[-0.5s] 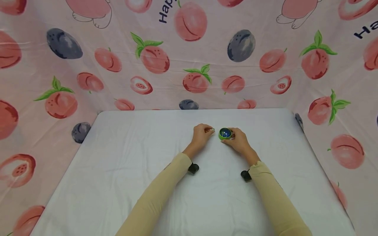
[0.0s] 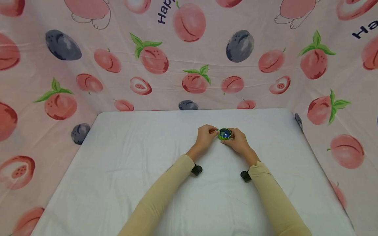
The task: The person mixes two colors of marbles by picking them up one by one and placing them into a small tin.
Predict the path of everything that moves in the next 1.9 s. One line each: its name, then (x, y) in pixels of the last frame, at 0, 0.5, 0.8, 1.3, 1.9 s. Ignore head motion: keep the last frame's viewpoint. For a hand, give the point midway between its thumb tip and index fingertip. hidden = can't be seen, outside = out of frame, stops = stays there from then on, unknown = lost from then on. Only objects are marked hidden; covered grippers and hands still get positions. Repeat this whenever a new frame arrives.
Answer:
left hand: (212, 131) (214, 133) (215, 135) (214, 135) (205, 135)

